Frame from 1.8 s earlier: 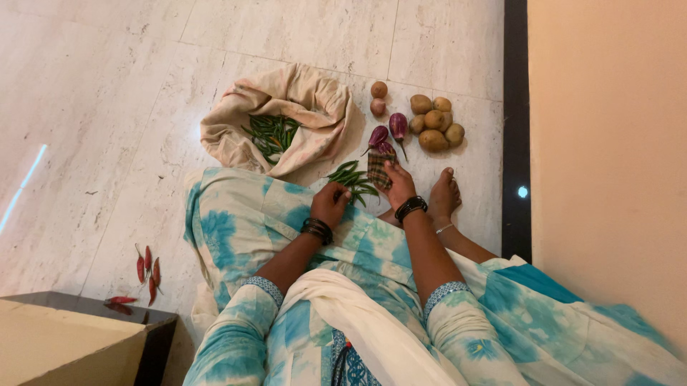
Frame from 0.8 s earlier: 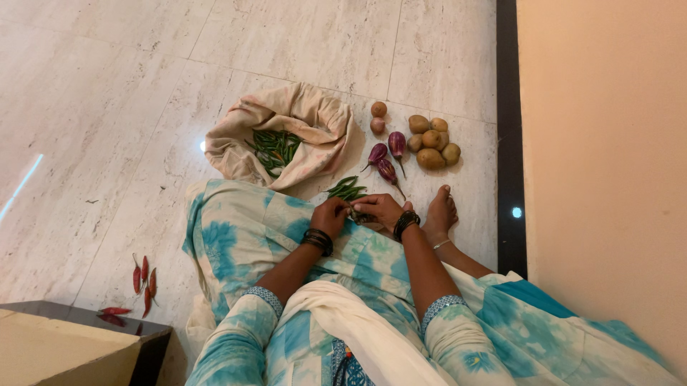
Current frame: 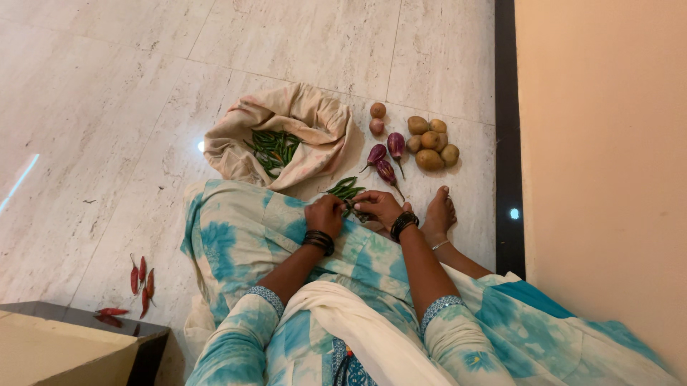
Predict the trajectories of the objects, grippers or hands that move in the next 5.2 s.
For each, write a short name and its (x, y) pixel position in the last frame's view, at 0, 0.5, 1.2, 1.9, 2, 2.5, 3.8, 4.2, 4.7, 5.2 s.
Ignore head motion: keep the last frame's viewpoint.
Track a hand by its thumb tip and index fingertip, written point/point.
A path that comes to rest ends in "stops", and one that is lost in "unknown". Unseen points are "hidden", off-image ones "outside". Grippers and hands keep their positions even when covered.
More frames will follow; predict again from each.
small brown checked cloth: (361, 214) (365, 197) (371, 202) (372, 205) (372, 205) (367, 209) (358, 218) stops
green chili: hidden hidden hidden hidden (283, 161) (355, 203) (349, 213) stops
left hand: (342, 207)/(339, 205) (334, 202)/(330, 201) (287, 171)/(276, 149) (285, 152)/(281, 152) (275, 147)/(271, 149) (348, 211)/(350, 203) (350, 217)/(345, 212) (353, 216)/(347, 213) (345, 212)/(344, 210) (348, 215)/(346, 214)
right hand: (358, 206)/(354, 199) (369, 190)/(368, 185) (371, 193)/(368, 189) (371, 196)/(368, 192) (372, 196)/(369, 191) (366, 199)/(359, 196) (357, 215)/(351, 206) (355, 208)/(355, 211) (355, 215)/(349, 205) (357, 217)/(349, 205)

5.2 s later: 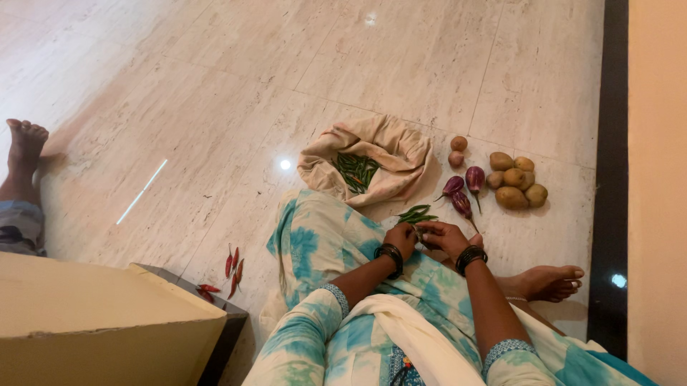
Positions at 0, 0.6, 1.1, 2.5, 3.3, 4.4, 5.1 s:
small brown checked cloth: (423, 237) (420, 237) (422, 239) (435, 222) (435, 222) (426, 242) (427, 242)
green chili: hidden hidden hidden hidden (397, 194) (418, 236) (418, 232)
left hand: (415, 233)/(413, 232) (422, 241)/(415, 230) (418, 240)/(414, 227) (368, 191)/(374, 176) (391, 197)/(391, 192) (420, 239)/(418, 233) (416, 231)/(416, 225)
right hand: (424, 236)/(418, 224) (426, 233)/(420, 225) (423, 234)/(423, 232) (436, 220)/(436, 215) (440, 214)/(435, 212) (424, 230)/(423, 236) (425, 234)/(423, 229)

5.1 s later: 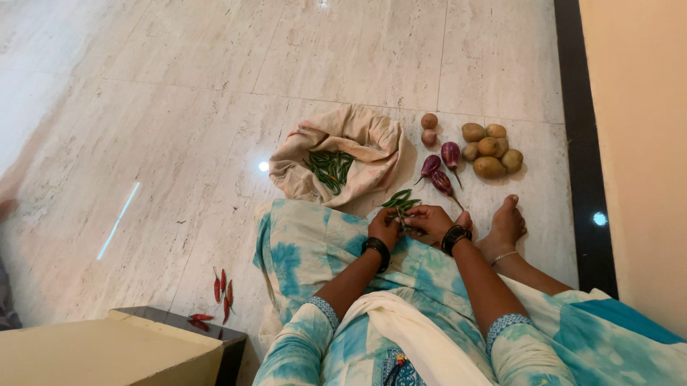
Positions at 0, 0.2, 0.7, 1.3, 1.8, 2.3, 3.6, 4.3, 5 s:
small brown checked cloth: (411, 227) (411, 226) (404, 224) (423, 198) (417, 202) (418, 210) (400, 217) (407, 221) (412, 223)
left hand: (399, 219)/(397, 212) (403, 224)/(400, 217) (395, 221)/(391, 219) (361, 184)/(359, 183) (342, 182)/(345, 167) (346, 178)/(342, 174) (384, 201)/(389, 199) (402, 219)/(399, 217) (405, 220)/(403, 218)
right hand: (407, 220)/(405, 215) (410, 218)/(406, 217) (407, 222)/(401, 213) (426, 197)/(425, 190) (422, 201)/(419, 196) (419, 205)/(417, 198) (410, 209)/(402, 204) (404, 215)/(398, 208) (407, 211)/(402, 209)

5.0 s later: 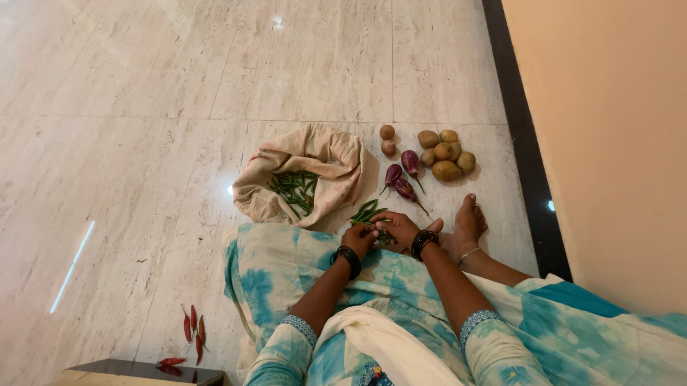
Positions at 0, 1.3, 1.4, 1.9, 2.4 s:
small brown checked cloth: (384, 235) (379, 228) (387, 219) (394, 211) (393, 213)
green chili: (376, 227) (364, 217) (358, 218) hidden hidden
left hand: (377, 233)/(375, 231) (357, 215)/(355, 217) (353, 212)/(352, 215) (312, 198)/(311, 192) (305, 194)/(305, 189)
right hand: (377, 224)/(373, 223) (376, 222)/(373, 217) (383, 213)/(381, 211) (393, 204)/(390, 200) (392, 206)/(388, 201)

